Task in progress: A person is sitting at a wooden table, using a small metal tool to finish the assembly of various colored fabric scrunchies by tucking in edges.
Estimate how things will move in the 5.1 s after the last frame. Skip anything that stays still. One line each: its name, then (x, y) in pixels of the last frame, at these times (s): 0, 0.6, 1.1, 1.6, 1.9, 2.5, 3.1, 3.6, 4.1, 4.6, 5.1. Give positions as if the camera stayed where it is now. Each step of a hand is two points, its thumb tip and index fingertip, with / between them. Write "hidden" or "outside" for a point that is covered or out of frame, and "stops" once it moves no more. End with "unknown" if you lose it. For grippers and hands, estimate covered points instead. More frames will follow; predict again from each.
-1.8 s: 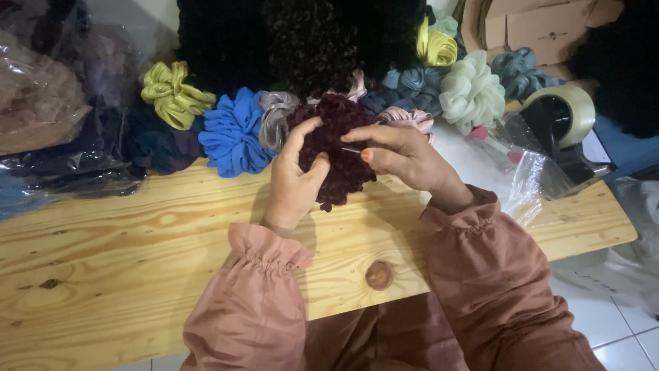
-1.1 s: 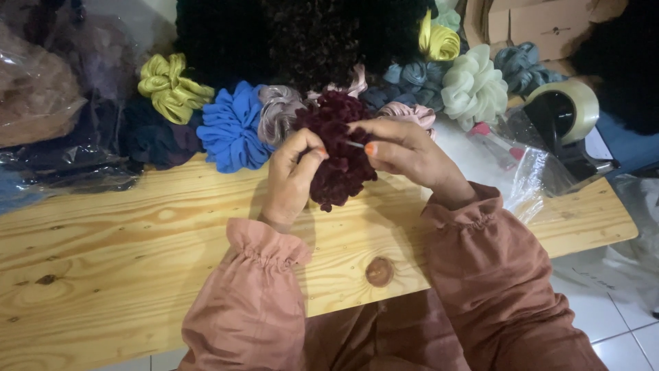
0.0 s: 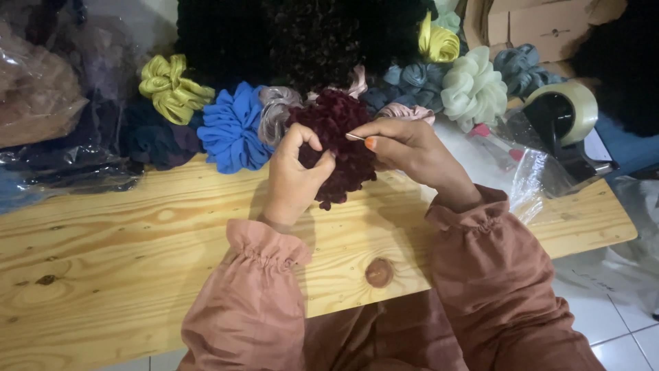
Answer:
small thin metal tool: (356, 137) (355, 137) (357, 139) (351, 147) (355, 144) (349, 160) (354, 143) (352, 153) (346, 163) (348, 150) (358, 144)
left hand: (333, 153)/(317, 145) (338, 160)/(329, 143) (327, 142)/(316, 149) (338, 154)/(317, 126) (329, 148)/(312, 111) (316, 132)/(310, 158) (330, 151)/(312, 147) (325, 152)/(308, 129) (325, 148)/(320, 133) (329, 151)/(313, 139) (321, 146)/(306, 116)
right hand: (369, 141)/(350, 133) (370, 140)/(350, 130) (367, 145)/(350, 137) (362, 148)/(345, 142) (366, 146)/(351, 139) (360, 162)/(336, 147) (364, 146)/(344, 134) (361, 154)/(343, 135) (359, 165)/(338, 147) (358, 153)/(340, 141) (371, 148)/(350, 136)

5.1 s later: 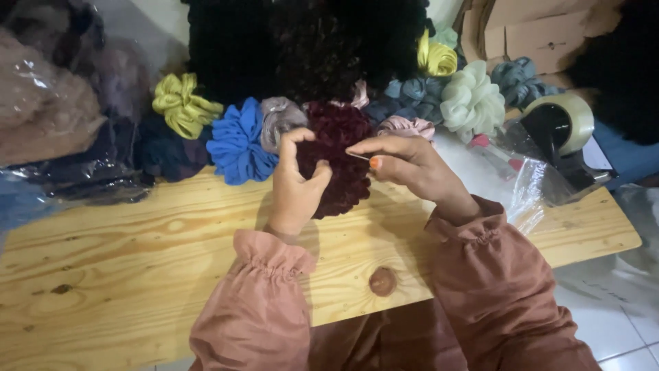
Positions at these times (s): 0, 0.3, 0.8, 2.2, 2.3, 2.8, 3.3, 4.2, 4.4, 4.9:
small thin metal tool: (359, 157) (359, 152) (361, 149) (356, 173) (353, 161) (354, 153) (355, 158) (347, 174) (354, 161) (353, 157)
left hand: (324, 158)/(310, 130) (327, 167)/(321, 156) (327, 167)/(330, 157) (328, 156)/(308, 143) (336, 163)/(314, 147) (323, 158)/(305, 142) (319, 159)/(309, 141) (328, 154)/(313, 165) (332, 163)/(315, 166) (327, 161)/(314, 160)
right hand: (372, 160)/(351, 149) (369, 153)/(347, 144) (375, 151)/(351, 135) (363, 173)/(343, 163) (365, 161)/(346, 153) (366, 157)/(349, 149) (365, 158)/(345, 143) (360, 178)/(340, 165) (368, 159)/(346, 152) (369, 159)/(347, 152)

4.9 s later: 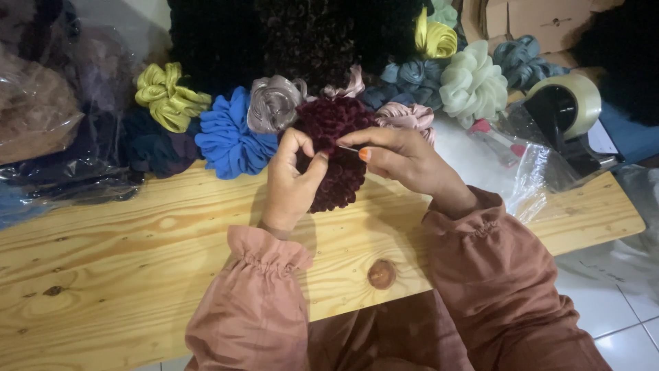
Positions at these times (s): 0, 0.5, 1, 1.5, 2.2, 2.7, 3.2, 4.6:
small thin metal tool: (349, 148) (350, 149) (345, 161) (340, 177) (356, 164) (347, 149) (352, 150) (346, 151)
left hand: (323, 152)/(308, 152) (321, 153)/(308, 152) (324, 155)/(312, 113) (322, 139)/(310, 164) (327, 150)/(307, 145) (332, 154)/(313, 144) (322, 150)/(306, 105) (334, 151)/(314, 116)
right hand: (365, 151)/(342, 143) (363, 151)/(346, 145) (359, 167)/(337, 147) (351, 178)/(331, 166) (367, 166)/(341, 157) (359, 152)/(337, 142) (367, 152)/(344, 139) (357, 153)/(339, 134)

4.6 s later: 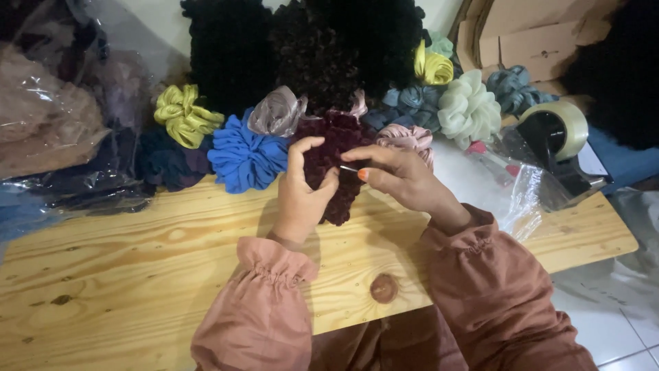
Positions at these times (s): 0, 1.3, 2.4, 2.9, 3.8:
small thin metal tool: (350, 169) (348, 177) (366, 162) (359, 165) (358, 153)
left hand: (338, 169)/(320, 137) (321, 165)/(306, 165) (339, 175)/(315, 150) (342, 179)/(334, 162) (334, 183)/(329, 179)
right hand: (360, 171)/(344, 153) (358, 180)/(338, 163) (382, 165)/(355, 150) (375, 167)/(351, 155) (368, 156)/(351, 153)

